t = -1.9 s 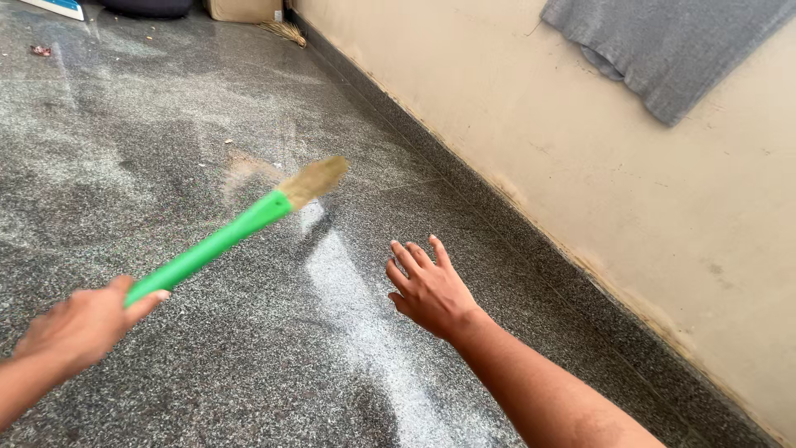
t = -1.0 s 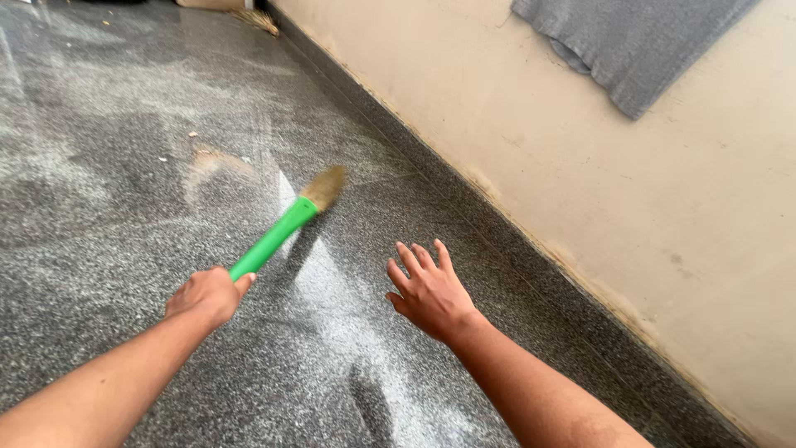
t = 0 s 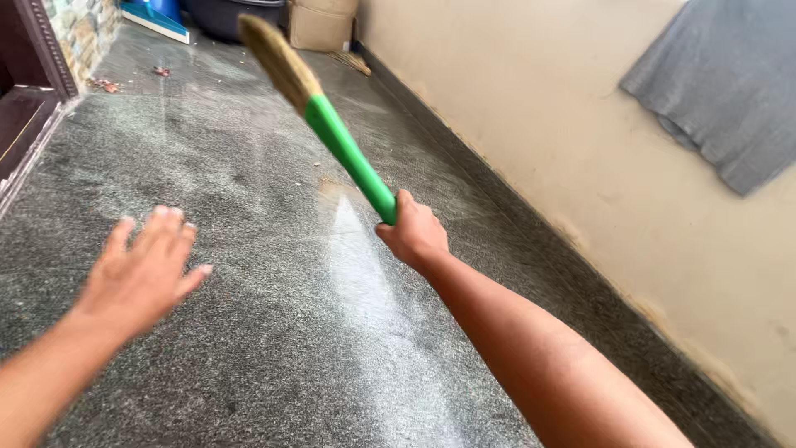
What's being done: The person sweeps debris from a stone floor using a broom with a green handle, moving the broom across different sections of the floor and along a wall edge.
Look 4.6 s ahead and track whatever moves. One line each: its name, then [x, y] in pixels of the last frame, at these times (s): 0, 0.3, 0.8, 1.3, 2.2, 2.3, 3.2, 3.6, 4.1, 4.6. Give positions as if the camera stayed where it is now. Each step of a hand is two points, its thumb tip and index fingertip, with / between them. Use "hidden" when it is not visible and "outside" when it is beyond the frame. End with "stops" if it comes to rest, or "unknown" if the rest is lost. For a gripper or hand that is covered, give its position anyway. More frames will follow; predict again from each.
grass broom with green handle: [358, 168] [264, 153] [214, 135] [207, 157] [406, 238] [410, 247] [422, 213] [359, 254] [358, 213] [224, 228]
left hand: [205, 268]/[188, 222] [136, 222]/[108, 158] [93, 182]/[66, 119] [166, 121]/[141, 64] [282, 161]/[289, 121] [283, 165]/[291, 126] [286, 190]/[297, 154] [271, 173]/[276, 139] [229, 176]/[229, 137] [209, 163]/[212, 128]
right hand: [377, 230]/[398, 213] [296, 212]/[318, 195] [259, 172]/[268, 152] [251, 197]/[259, 177] [451, 249]/[455, 236] [461, 254]/[463, 240] [442, 232]/[456, 235] [406, 275]/[417, 272] [364, 240]/[379, 241] [263, 265]/[275, 258]

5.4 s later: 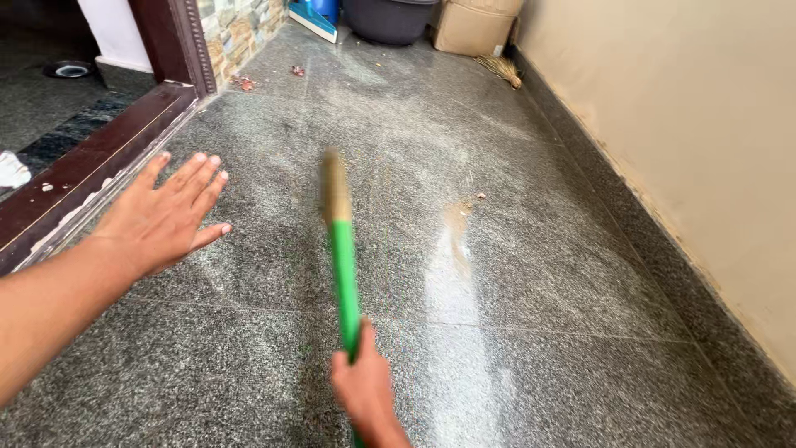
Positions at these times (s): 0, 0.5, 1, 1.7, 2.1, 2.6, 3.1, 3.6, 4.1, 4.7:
grass broom with green handle: [346, 284] [198, 305] [208, 268] [179, 287] [169, 293] [180, 280] [314, 230] [258, 294] [412, 275] [429, 309]
left hand: [219, 230]/[219, 172] [160, 248]/[152, 189] [108, 251]/[101, 194] [138, 243]/[130, 188] [139, 242]/[131, 188] [139, 234]/[135, 178] [156, 248]/[156, 193] [208, 243]/[208, 187] [264, 258]/[271, 202] [362, 269]/[384, 216]
right hand: [340, 353]/[364, 318] [217, 368]/[229, 334] [198, 339]/[228, 300] [186, 316]/[181, 342] [175, 344]/[192, 344] [177, 366]/[208, 333] [287, 268]/[301, 266] [268, 380]/[290, 341] [394, 346]/[418, 327] [436, 382]/[451, 361]

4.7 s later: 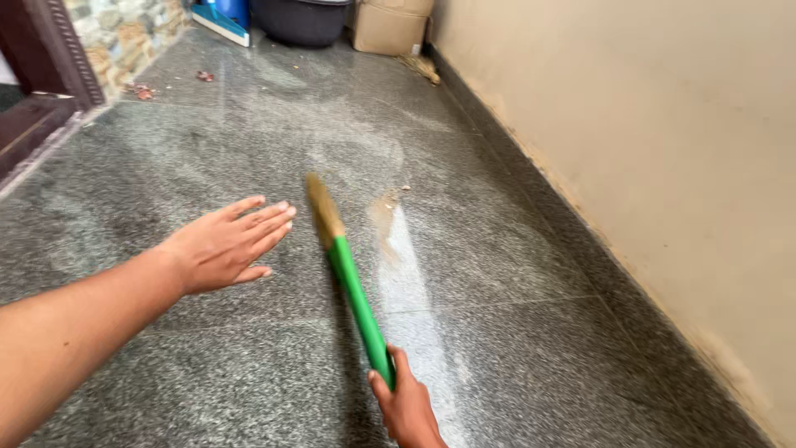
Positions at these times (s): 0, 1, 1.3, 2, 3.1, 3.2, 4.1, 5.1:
grass broom with green handle: [358, 301] [288, 301] [273, 333] [361, 334] [474, 397] [497, 444] [431, 244] [361, 178]
left hand: [277, 268]/[297, 212] [232, 328]/[214, 320] [221, 358]/[207, 342] [343, 352]/[331, 325] [429, 410]/[418, 381] [450, 440]/[437, 408] [399, 271]/[376, 246] [334, 188]/[321, 175]
right hand: [368, 371]/[384, 348] [452, 256]/[465, 257] [406, 240]/[434, 223] [380, 238]/[405, 220] [438, 237]/[460, 218] [452, 234]/[474, 214] [535, 188]/[562, 150] [565, 178]/[588, 140]

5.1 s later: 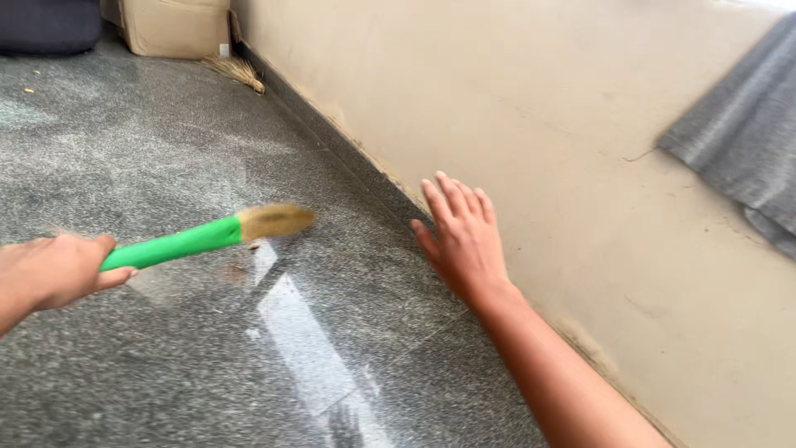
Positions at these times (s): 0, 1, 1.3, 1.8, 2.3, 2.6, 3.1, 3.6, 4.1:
grass broom with green handle: [172, 246] [318, 341] [308, 340] [334, 315] [313, 255] [290, 219] [319, 238] [301, 205] [233, 261]
left hand: [129, 273]/[103, 258] [300, 366]/[280, 346] [291, 362]/[274, 333] [310, 330]/[303, 310] [291, 273]/[284, 260] [267, 250]/[249, 244] [302, 261]/[290, 259] [285, 232]/[268, 231] [197, 286]/[179, 282]
right hand: [410, 225]/[423, 182] [304, 172]/[298, 134] [291, 192]/[288, 154] [340, 181]/[341, 145] [419, 189]/[431, 165] [414, 187]/[426, 163] [412, 185]/[426, 163] [419, 195]/[431, 173] [397, 185]/[405, 161]

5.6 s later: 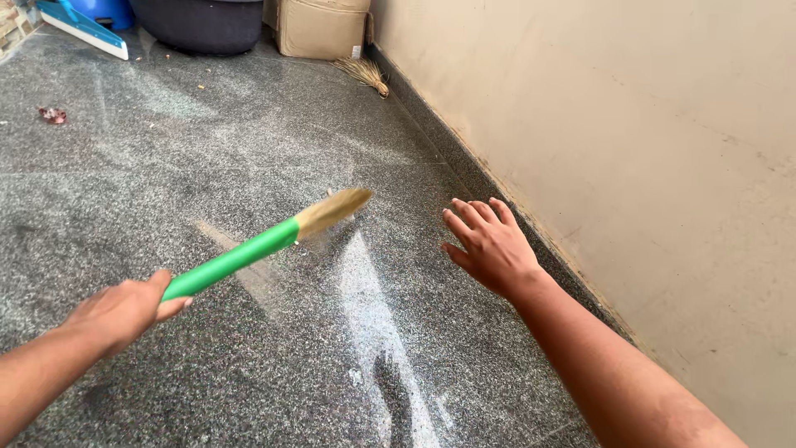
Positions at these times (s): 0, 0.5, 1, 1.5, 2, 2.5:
grass broom with green handle: [234, 259] [163, 328] [89, 401] [167, 259] [286, 192] [293, 264]
left hand: [181, 303]/[158, 308] [85, 433]/[71, 432] [45, 427]/[28, 419] [104, 344]/[83, 336] [317, 267]/[314, 265] [250, 312]/[234, 284]
right hand: [443, 246]/[446, 208] [437, 246]/[440, 208] [418, 248]/[420, 212] [400, 261]/[405, 228] [295, 335]/[322, 277] [360, 331]/[386, 324]

